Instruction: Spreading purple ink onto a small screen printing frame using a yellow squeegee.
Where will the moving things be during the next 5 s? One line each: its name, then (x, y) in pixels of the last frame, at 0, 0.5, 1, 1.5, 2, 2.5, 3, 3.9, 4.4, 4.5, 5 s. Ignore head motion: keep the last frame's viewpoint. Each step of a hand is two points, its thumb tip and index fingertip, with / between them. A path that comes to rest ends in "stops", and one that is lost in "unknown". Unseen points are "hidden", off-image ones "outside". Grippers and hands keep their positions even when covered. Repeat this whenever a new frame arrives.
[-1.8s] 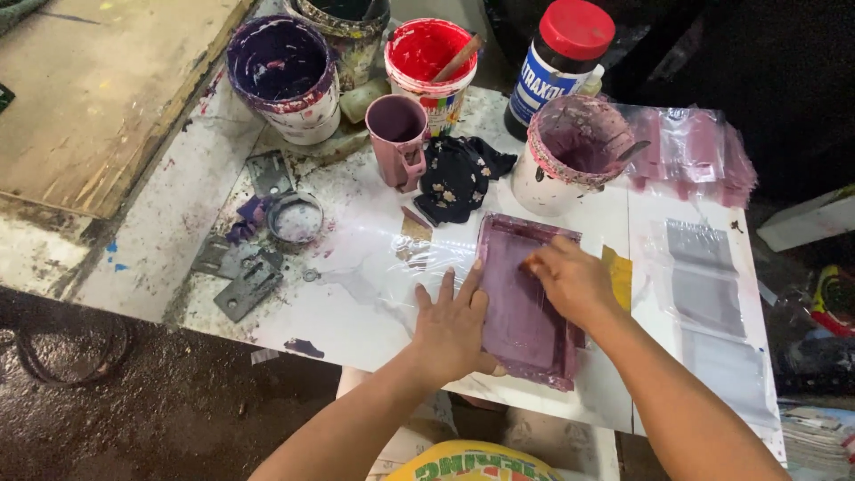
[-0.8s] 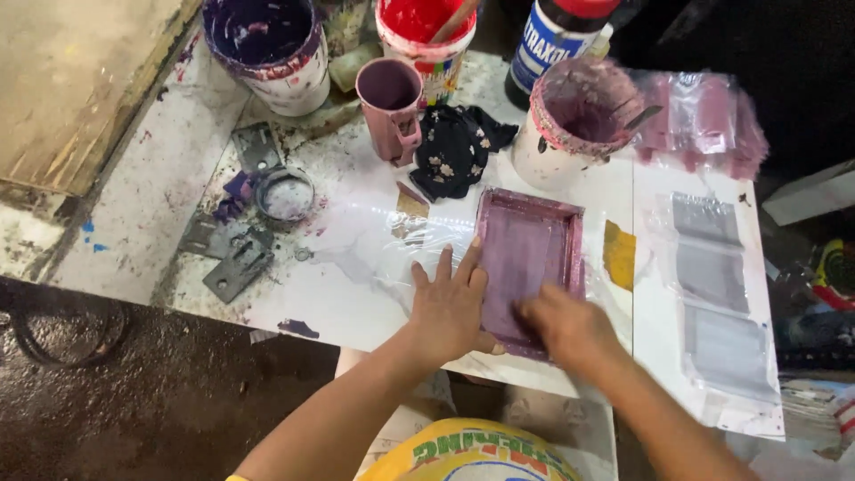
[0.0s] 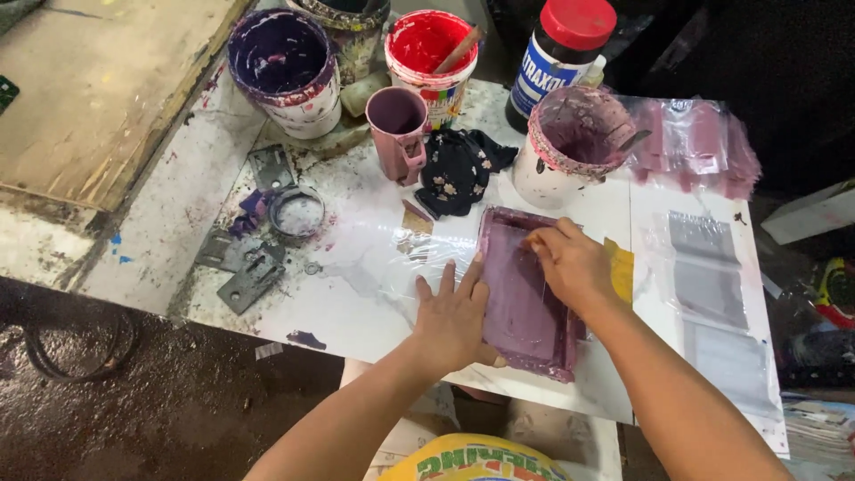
yellow squeegee: (534, 242) (540, 230) (549, 281) (518, 333) (539, 254) (529, 231) (525, 340) (535, 249) (531, 239) (525, 269) (535, 276)
right hand: (532, 246)/(533, 242) (545, 233)/(542, 230) (551, 284)/(553, 281) (525, 326)/(523, 324) (540, 257)/(538, 253) (531, 235)/(530, 234) (532, 344)/(527, 344) (535, 254)/(535, 250) (534, 242)/(532, 239) (531, 271)/(527, 274) (537, 278)/(542, 275)

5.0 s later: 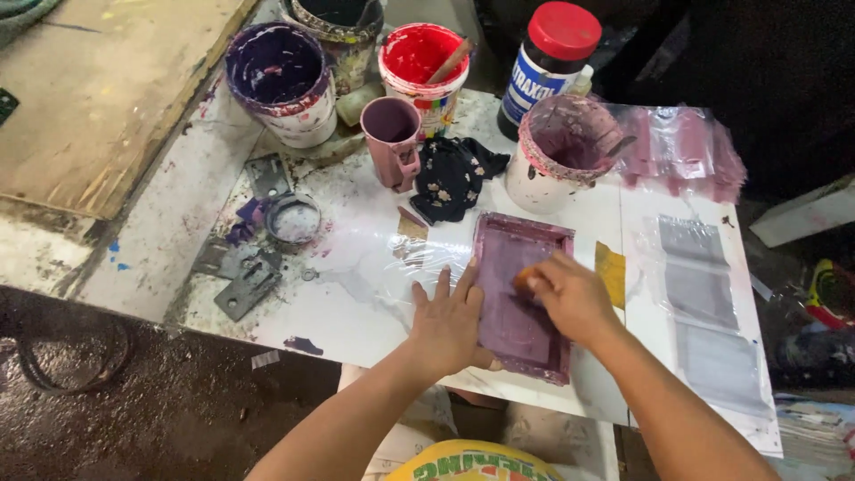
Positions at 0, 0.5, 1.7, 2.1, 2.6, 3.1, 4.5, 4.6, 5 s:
yellow squeegee: (526, 281) (522, 262) (511, 329) (516, 265) (530, 236) (516, 303) (525, 247) (535, 234) (526, 278)
right hand: (528, 282)/(533, 279) (520, 265)/(524, 263) (513, 326)/(515, 329) (520, 268)/(521, 264) (531, 242)/(532, 236) (517, 301)/(525, 308) (530, 244)/(529, 241) (540, 239)/(538, 234) (528, 284)/(531, 281)

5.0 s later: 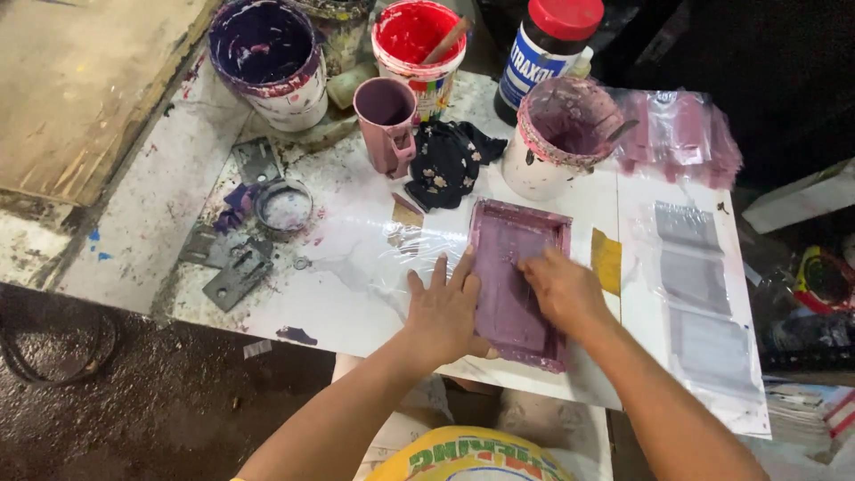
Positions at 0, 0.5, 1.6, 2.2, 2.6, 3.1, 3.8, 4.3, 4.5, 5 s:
yellow squeegee: (524, 267) (511, 325) (516, 232) (513, 344) (529, 231) (514, 329) (504, 280) (529, 346) (541, 267) (524, 243)
right hand: (526, 273)/(528, 271) (518, 321)/(512, 321) (517, 235)/(516, 231) (524, 356)/(510, 339) (532, 236)/(534, 232) (528, 340)/(517, 335) (506, 280)/(504, 284) (533, 350)/(539, 352) (552, 273)/(548, 274) (527, 249)/(526, 246)

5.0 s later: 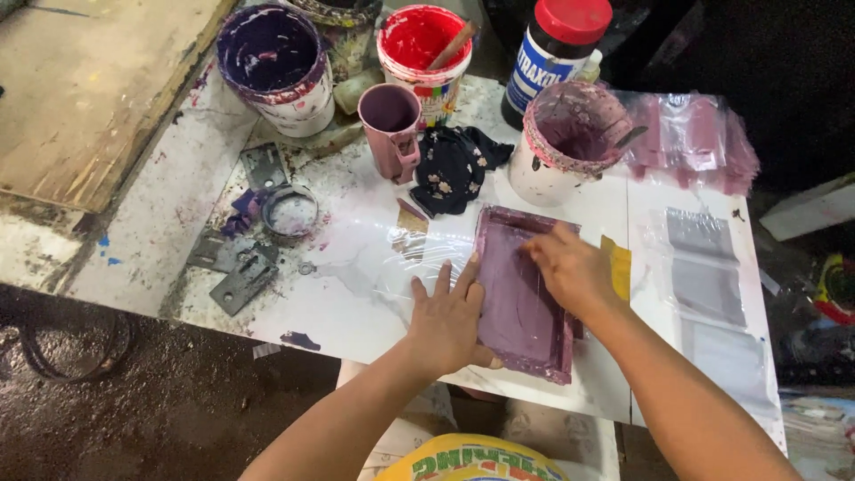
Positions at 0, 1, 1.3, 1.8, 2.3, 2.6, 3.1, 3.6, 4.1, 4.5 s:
yellow squeegee: (529, 249) (520, 292) (516, 330) (529, 247) (528, 233) (518, 314) (543, 261) (524, 250) (544, 236) (540, 300)
right hand: (532, 254)/(530, 251) (525, 295)/(523, 297) (518, 333)/(521, 336) (531, 253)/(531, 248) (530, 242)/(529, 236) (520, 317)/(516, 312) (542, 266)/(546, 264) (524, 256)/(524, 253) (549, 245)/(545, 238) (543, 306)/(544, 302)

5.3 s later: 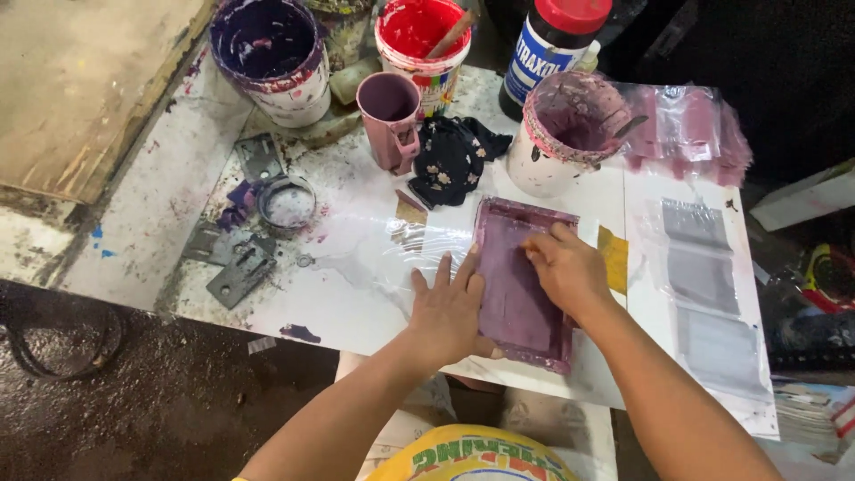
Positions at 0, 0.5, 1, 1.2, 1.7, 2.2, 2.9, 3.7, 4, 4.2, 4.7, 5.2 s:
yellow squeegee: (530, 249) (536, 229) (513, 251) (509, 305) (536, 256) (530, 242) (527, 233) (543, 243) (527, 246) (527, 244) (530, 220) (516, 339)
right hand: (528, 254)/(527, 247) (537, 234)/(540, 230) (519, 254)/(515, 253) (512, 309)/(509, 311) (539, 264)/(535, 256) (532, 251)/(531, 244) (532, 239)/(527, 234) (545, 250)/(549, 245) (527, 252)/(528, 249) (531, 247)/(529, 244) (532, 227)/(531, 223) (521, 348)/(514, 333)

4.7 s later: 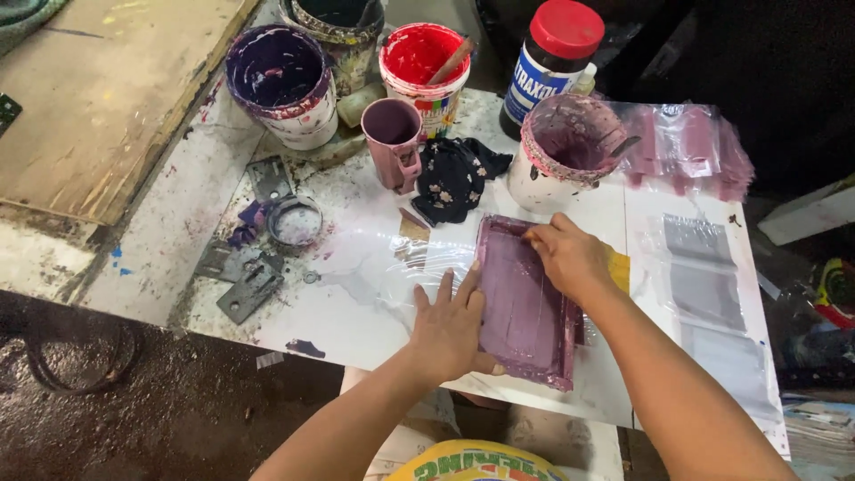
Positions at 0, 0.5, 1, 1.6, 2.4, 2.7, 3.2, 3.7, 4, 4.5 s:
purple screen printing frame: (525, 302) (525, 302) (525, 302) (525, 302) (527, 299) (528, 299) (525, 303) (524, 298) (519, 291) (454, 285)
yellow squeegee: (532, 237) (519, 355) (512, 358) (517, 365) stops
left hand: (498, 364)/(479, 297) (501, 370)/(477, 301) (492, 339)/(477, 297) (497, 324)/(480, 301) (485, 291)/(466, 286) (483, 292)/(468, 294) (477, 293)/(466, 297) (472, 289)/(463, 297) (467, 285)/(459, 295) (405, 279)/(397, 279)
right hand: (534, 244)/(533, 240) (524, 365)/(516, 349) (519, 374)/(514, 361) (586, 368)/(589, 344) (581, 362)/(586, 334) stops

